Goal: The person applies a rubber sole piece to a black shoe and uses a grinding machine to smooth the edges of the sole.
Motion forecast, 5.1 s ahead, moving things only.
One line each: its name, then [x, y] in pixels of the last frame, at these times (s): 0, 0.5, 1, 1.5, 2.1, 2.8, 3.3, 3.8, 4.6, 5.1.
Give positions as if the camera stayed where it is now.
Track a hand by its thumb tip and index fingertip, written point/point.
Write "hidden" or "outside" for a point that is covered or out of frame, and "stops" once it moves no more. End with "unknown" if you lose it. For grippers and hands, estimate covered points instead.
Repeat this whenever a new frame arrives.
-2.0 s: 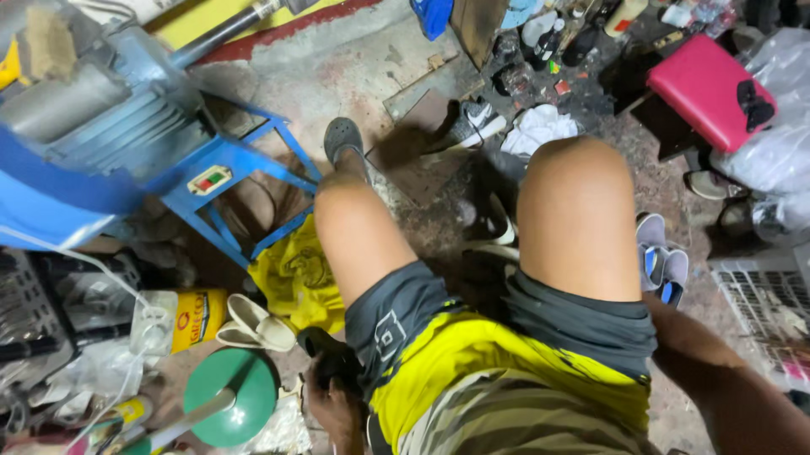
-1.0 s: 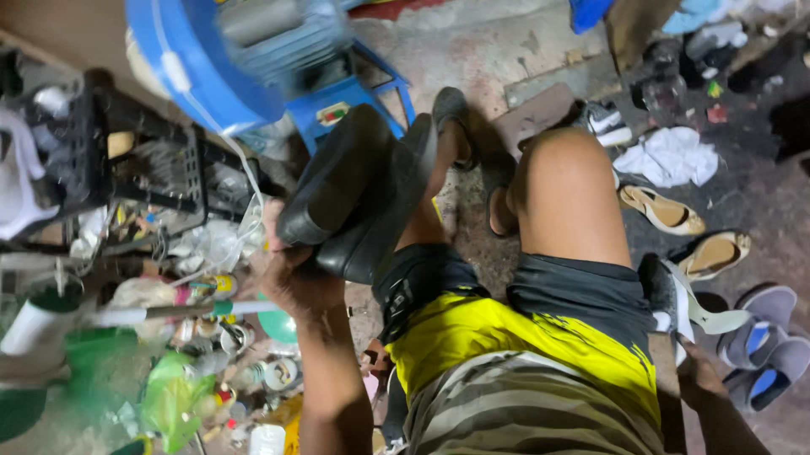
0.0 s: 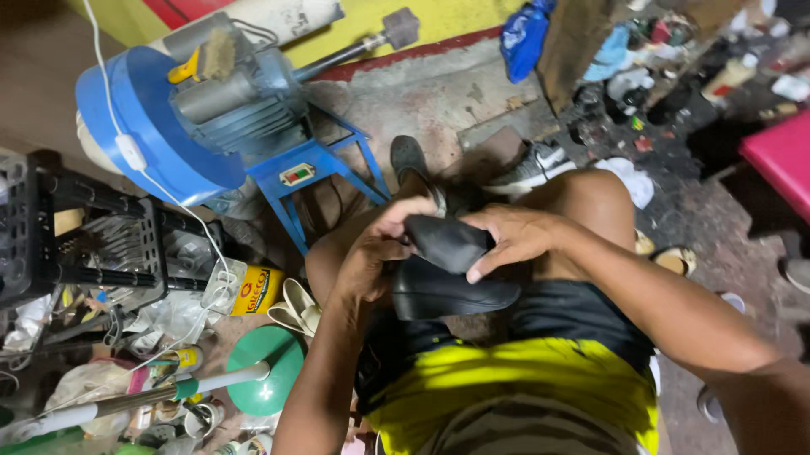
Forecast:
black shoe with gray sole: [447, 243] [443, 154] [447, 126] [478, 113] [497, 119] [447, 145] [438, 153] [435, 176] [424, 158] [438, 138]
black leather shoe: [453, 293] [448, 268] [460, 308] hidden hidden [439, 321] stops
left hand: [409, 263]/[432, 215] [428, 262]/[428, 224] [444, 257]/[443, 249] [302, 221]/[306, 217] [310, 208]/[313, 213] [443, 142]/[438, 117] [443, 150]/[421, 129] [434, 163]/[419, 153] [332, 202]/[343, 203] [356, 203]/[361, 205]
right hand: [473, 282]/[452, 236] [445, 185]/[449, 158] [444, 122]/[441, 110] [483, 103]/[475, 94] [504, 113]/[498, 102] [472, 149]/[476, 129] [624, 37]/[643, 17] [620, 46]/[634, 32] [409, 147]/[410, 137] [424, 126]/[425, 119]

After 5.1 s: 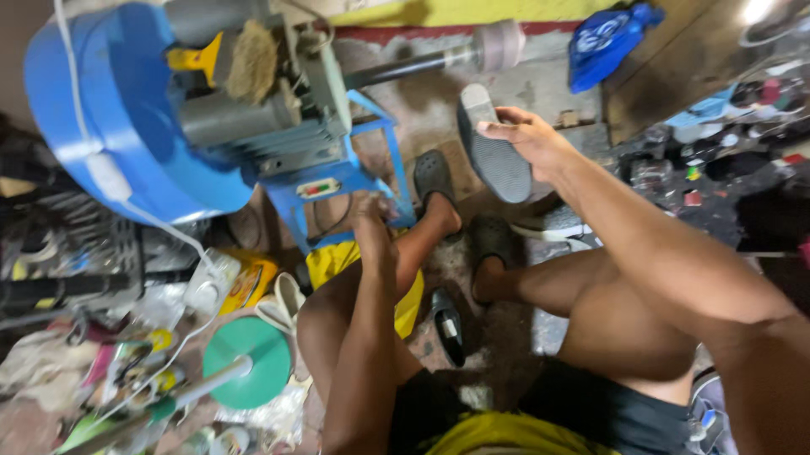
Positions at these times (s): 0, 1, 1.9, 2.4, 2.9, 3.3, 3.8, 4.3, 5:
black shoe with gray sole: [494, 144] [493, 150] [481, 135] [485, 130] [488, 130] [487, 135] [488, 130] [498, 131] [495, 127]
left hand: [380, 201]/[385, 203] [450, 269]/[469, 282] [437, 103]/[433, 86] [447, 95]/[453, 79] [445, 93]/[456, 74] [444, 97]/[453, 78] [447, 94]/[455, 78] [457, 93]/[459, 79] [457, 89]/[463, 79]
right hand: [482, 129]/[480, 114] [482, 136]/[485, 119] [481, 111]/[479, 87] [487, 97]/[485, 76] [487, 94]/[486, 75] [485, 98]/[485, 76] [488, 93]/[483, 73] [497, 95]/[495, 75] [498, 90]/[495, 73]

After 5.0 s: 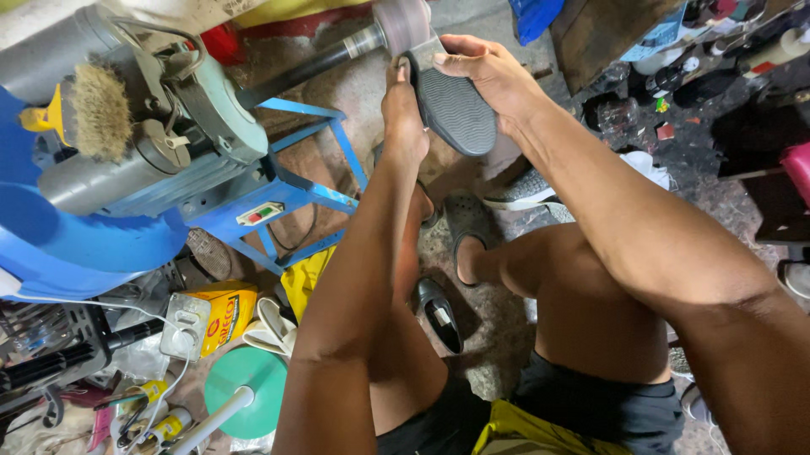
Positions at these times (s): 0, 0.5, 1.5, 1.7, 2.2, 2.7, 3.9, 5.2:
left hand: [401, 62]/[407, 48] [400, 59]/[407, 45] [400, 57]/[412, 48] [403, 63]/[403, 44] [393, 68]/[395, 45] [390, 63]/[394, 42] [390, 62]/[394, 41] [394, 58]/[392, 33]
right hand: [439, 60]/[434, 39] [440, 56]/[434, 39] [441, 58]/[436, 34] [441, 64]/[436, 38] [433, 69]/[426, 40] [428, 62]/[421, 34] [428, 61]/[423, 33] [429, 60]/[424, 24]

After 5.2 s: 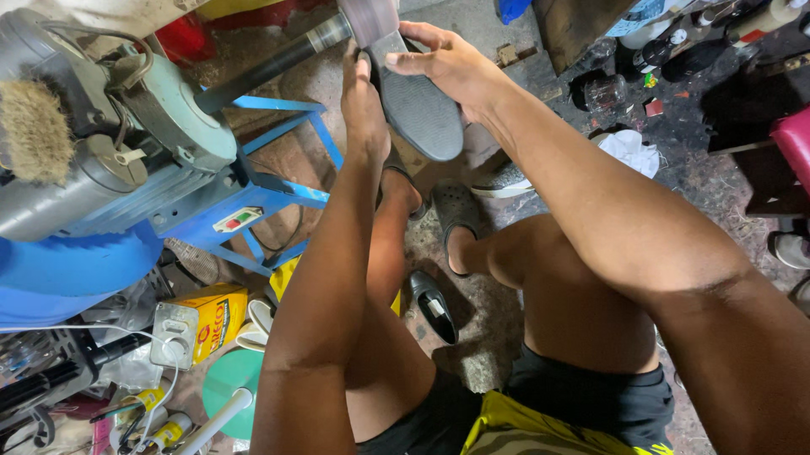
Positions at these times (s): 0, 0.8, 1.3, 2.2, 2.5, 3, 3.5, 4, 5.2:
black shoe with gray sole: [415, 99] [412, 104] [416, 109] [408, 107] [411, 110] [413, 99] [416, 98] [423, 114] [423, 99]
left hand: [361, 63]/[358, 37] [358, 70]/[359, 41] [362, 79]/[363, 51] [353, 70]/[353, 45] [357, 77]/[358, 50] [360, 65]/[361, 44] [361, 61]/[365, 38] [371, 79]/[375, 50] [371, 60]/[373, 42]
right hand: [391, 64]/[386, 27] [384, 77]/[387, 35] [388, 87]/[388, 43] [382, 77]/[384, 33] [385, 84]/[383, 40] [389, 67]/[383, 34] [392, 66]/[387, 32] [408, 96]/[400, 48] [398, 55]/[396, 36]

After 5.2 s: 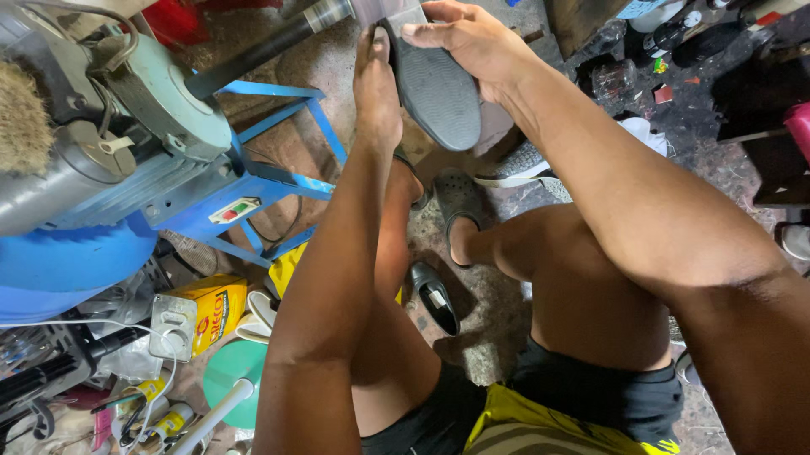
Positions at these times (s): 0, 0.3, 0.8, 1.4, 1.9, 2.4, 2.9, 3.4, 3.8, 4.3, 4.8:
black shoe with gray sole: [434, 83] [429, 78] [431, 89] [424, 80] [416, 75] [422, 86] [431, 93] [433, 96] [433, 91] [443, 101] [439, 95]
left hand: [378, 40]/[381, 20] [375, 30]/[389, 16] [376, 48]/[375, 21] [367, 45]/[365, 21] [357, 35]/[361, 11] [365, 49]/[368, 22] [377, 53]/[378, 24] [377, 55]/[379, 26] [380, 52]/[381, 24] [411, 69]/[408, 37] [415, 77]/[401, 38]
right hand: [409, 34]/[406, 13] [405, 25]/[407, 25] [408, 43]/[407, 17] [400, 47]/[395, 10] [392, 39]/[389, 4] [397, 53]/[395, 13] [410, 61]/[408, 22] [413, 64]/[410, 22] [418, 58]/[415, 22] [456, 114]/[429, 55] [452, 116]/[424, 50]

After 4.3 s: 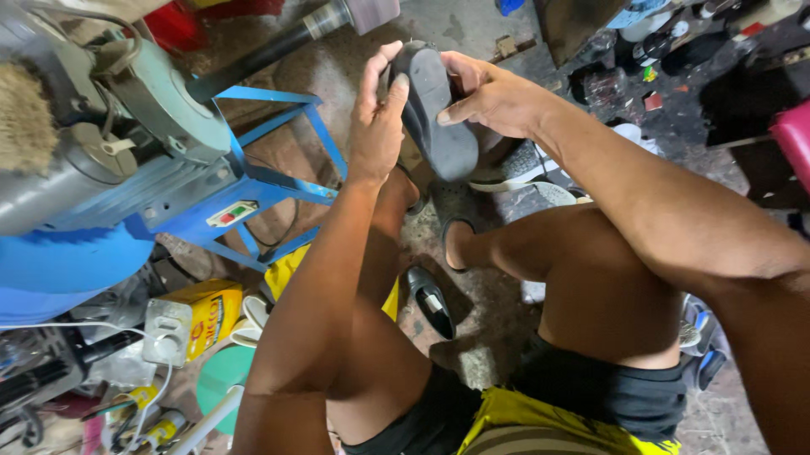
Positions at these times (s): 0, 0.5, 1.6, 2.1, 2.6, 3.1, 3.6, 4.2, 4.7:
black shoe with gray sole: [433, 110] [429, 104] [411, 93] [412, 91] [413, 96] [417, 104] [421, 97] [420, 85] [424, 92]
left hand: [402, 80]/[398, 49] [405, 88]/[392, 50] [359, 54]/[358, 25] [358, 56]/[360, 28] [358, 61]/[358, 31] [363, 71]/[365, 38] [372, 64]/[371, 37] [365, 41]/[375, 23] [369, 54]/[369, 29]
right hand: [445, 123]/[419, 67] [442, 125]/[414, 62] [395, 44]/[388, 24] [396, 45]/[388, 26] [396, 54]/[388, 32] [402, 63]/[392, 38] [409, 59]/[404, 35] [406, 29]/[407, 35] [410, 42]/[399, 29]

